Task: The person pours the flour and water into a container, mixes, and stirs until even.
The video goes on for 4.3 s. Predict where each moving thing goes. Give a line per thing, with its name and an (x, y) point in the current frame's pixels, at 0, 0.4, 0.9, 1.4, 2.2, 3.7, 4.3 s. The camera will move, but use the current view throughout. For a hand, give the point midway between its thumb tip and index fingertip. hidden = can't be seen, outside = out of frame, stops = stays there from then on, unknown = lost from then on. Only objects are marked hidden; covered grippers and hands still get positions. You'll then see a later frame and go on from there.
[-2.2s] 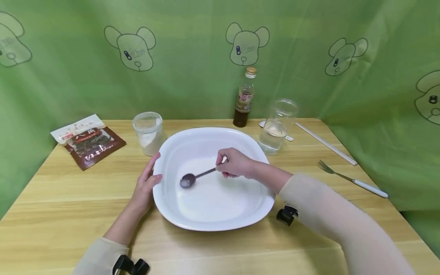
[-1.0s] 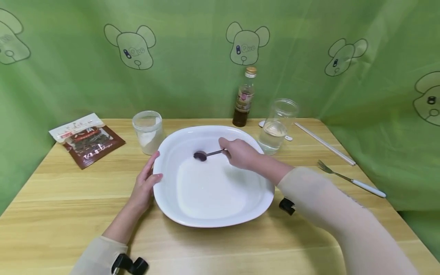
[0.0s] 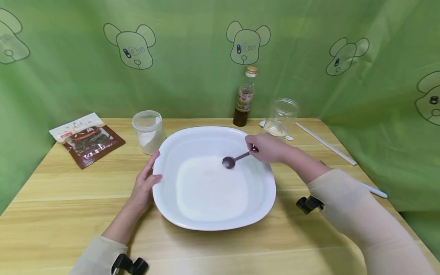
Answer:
dark brown long-handled spoon: (239, 157) (216, 154) (201, 184) (234, 180) (200, 175) (232, 177) (213, 158)
right hand: (261, 152) (240, 151) (228, 175) (255, 164) (225, 166) (256, 167) (236, 152)

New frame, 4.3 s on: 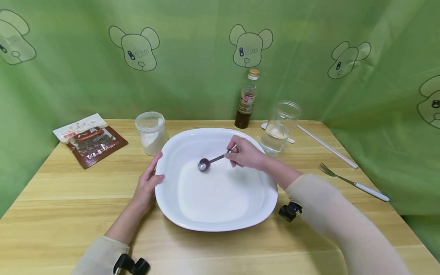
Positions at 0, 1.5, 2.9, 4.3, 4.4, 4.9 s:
dark brown long-handled spoon: (215, 160) (226, 194) (245, 177) (220, 159) (212, 161) (231, 190)
right hand: (238, 153) (249, 178) (266, 165) (245, 154) (237, 157) (256, 175)

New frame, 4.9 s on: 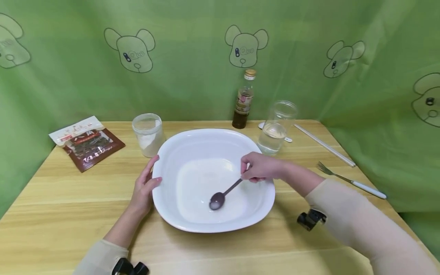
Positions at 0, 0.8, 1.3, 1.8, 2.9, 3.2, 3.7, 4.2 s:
dark brown long-handled spoon: (229, 190) (203, 181) (245, 172) (207, 161) (214, 156) (205, 186) (249, 170) (212, 157)
right hand: (253, 175) (230, 171) (265, 160) (232, 158) (237, 153) (232, 176) (267, 159) (235, 156)

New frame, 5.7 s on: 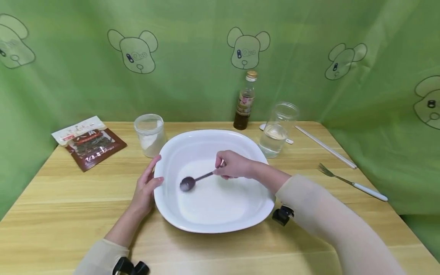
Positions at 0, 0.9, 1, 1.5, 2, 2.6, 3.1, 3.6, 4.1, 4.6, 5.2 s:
dark brown long-handled spoon: (201, 177) (225, 164) (224, 171) (233, 161) (215, 182) (216, 165) (242, 181) (212, 162) (232, 192) (226, 160) (231, 199)
right hand: (229, 169) (247, 162) (248, 167) (254, 159) (241, 174) (241, 163) (264, 174) (237, 162) (257, 181) (248, 158) (256, 186)

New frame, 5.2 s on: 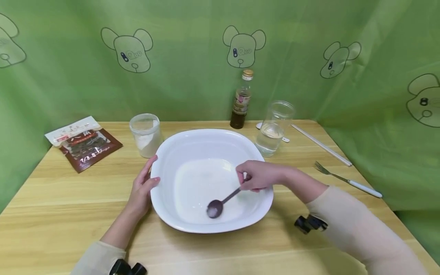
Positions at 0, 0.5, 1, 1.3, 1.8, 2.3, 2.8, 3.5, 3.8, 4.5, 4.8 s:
dark brown long-handled spoon: (228, 198) (229, 158) (205, 183) (240, 183) (216, 160) (243, 183) (223, 172) (224, 163) (203, 182) (228, 162) (201, 172)
right hand: (253, 185) (250, 155) (231, 175) (262, 173) (240, 159) (265, 172) (246, 169) (247, 160) (229, 176) (250, 158) (228, 168)

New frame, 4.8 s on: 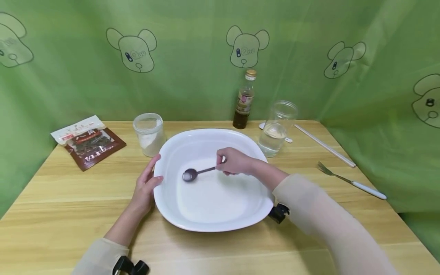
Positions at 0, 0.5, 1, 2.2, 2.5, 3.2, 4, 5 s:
dark brown long-handled spoon: (203, 171) (246, 187) (225, 156) (227, 156) (205, 177) (235, 166) (235, 195) (209, 190)
right hand: (230, 167) (268, 175) (247, 153) (248, 154) (231, 172) (258, 161) (259, 182) (234, 182)

